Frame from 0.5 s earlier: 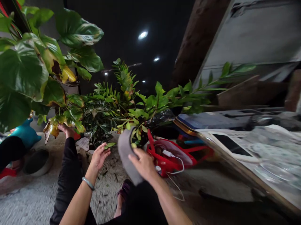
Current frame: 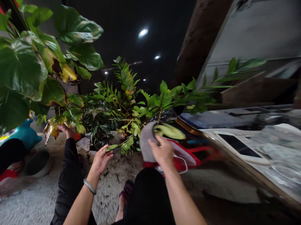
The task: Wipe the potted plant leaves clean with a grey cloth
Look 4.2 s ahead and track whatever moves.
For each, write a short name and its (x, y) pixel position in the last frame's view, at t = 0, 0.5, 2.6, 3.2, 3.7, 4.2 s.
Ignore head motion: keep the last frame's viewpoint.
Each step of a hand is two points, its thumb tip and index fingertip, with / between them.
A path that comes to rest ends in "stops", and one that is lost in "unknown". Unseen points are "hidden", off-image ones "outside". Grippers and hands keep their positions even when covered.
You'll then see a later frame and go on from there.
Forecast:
grey cloth: (149, 144) (167, 147) (90, 157) (95, 162) (101, 154) (88, 152)
right hand: (149, 142)/(149, 138) (167, 151)/(173, 147) (93, 153)/(93, 151) (94, 153)/(94, 152) (106, 144)/(108, 144) (92, 145)/(92, 145)

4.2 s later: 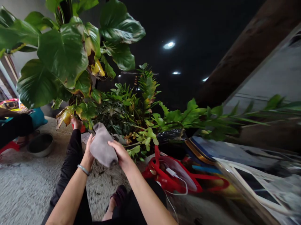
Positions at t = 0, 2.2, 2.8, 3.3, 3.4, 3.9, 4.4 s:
grey cloth: (103, 146) (112, 116) (111, 152) (112, 151) (110, 145) (106, 134) (112, 140)
left hand: (94, 135)/(100, 135) (103, 124)/(104, 125) (103, 152)/(105, 149) (114, 154)/(109, 151) (112, 148)/(105, 139) (108, 133)/(100, 124) (115, 139)/(113, 132)
right hand: (108, 141)/(107, 140) (116, 123)/(114, 121) (118, 153)/(118, 142) (117, 156)/(116, 150) (116, 151)/(116, 148) (122, 129)/(124, 124) (118, 132)/(117, 133)

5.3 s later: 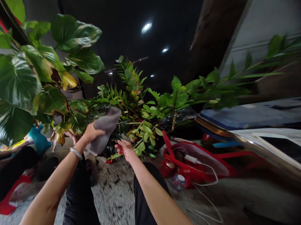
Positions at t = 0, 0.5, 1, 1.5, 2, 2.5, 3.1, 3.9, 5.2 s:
grey cloth: (104, 130) (100, 128) (84, 131) (80, 124) (81, 121) (77, 126) (85, 137) (95, 151) (99, 128)
left hand: (106, 132)/(103, 126) (101, 134)/(98, 127) (88, 136)/(83, 131) (83, 130)/(78, 125) (83, 128)/(78, 123) (78, 129)/(74, 124) unknown

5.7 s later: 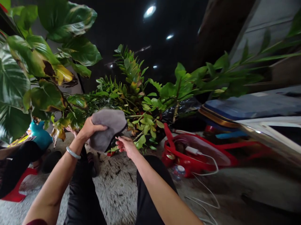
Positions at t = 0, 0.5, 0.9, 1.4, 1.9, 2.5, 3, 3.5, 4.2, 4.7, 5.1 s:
grey cloth: (107, 128) (106, 143) (100, 143) (85, 136) (75, 134) (80, 124) (83, 117) (88, 108) (109, 128) (94, 120) (73, 110)
left hand: (108, 128)/(105, 119) (104, 143)/(104, 131) (101, 144)/(98, 135) (87, 136)/(82, 131) (77, 135)/(72, 132) (83, 129)/(78, 125) (87, 124)/(82, 120) (92, 116)/(87, 111) (112, 129)/(109, 123) (98, 127)/(95, 120) (76, 117)/(70, 113)

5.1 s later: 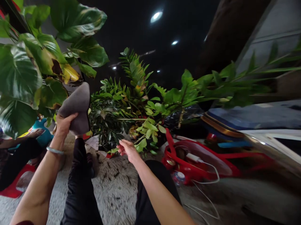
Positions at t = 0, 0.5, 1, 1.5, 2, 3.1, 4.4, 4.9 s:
grey cloth: (78, 109) (73, 127) (92, 148) (103, 145) (111, 145) hidden (81, 122) (97, 138)
left hand: (80, 116)/(74, 112) (73, 127)/(70, 120) (92, 148)/(92, 139) (104, 145)/(104, 135) (113, 143)/(113, 135) unknown
right hand: (118, 141)/(119, 144) (118, 143)/(119, 145) (120, 142)/(121, 145) (119, 142)/(121, 146) (120, 143)/(121, 145) (119, 143)/(120, 146) (117, 142)/(116, 144) (191, 170)/(186, 165)

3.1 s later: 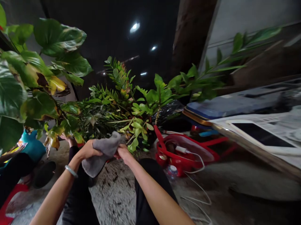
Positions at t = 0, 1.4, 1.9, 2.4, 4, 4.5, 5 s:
grey cloth: hidden (71, 130) (89, 144) (106, 157) (94, 162) (94, 161) (101, 160)
small clear cup: hidden hidden outside outside hidden (300, 193) outside
right hand: (112, 147)/(113, 149) (110, 145)/(108, 147) (173, 162)/(169, 158) outside unknown

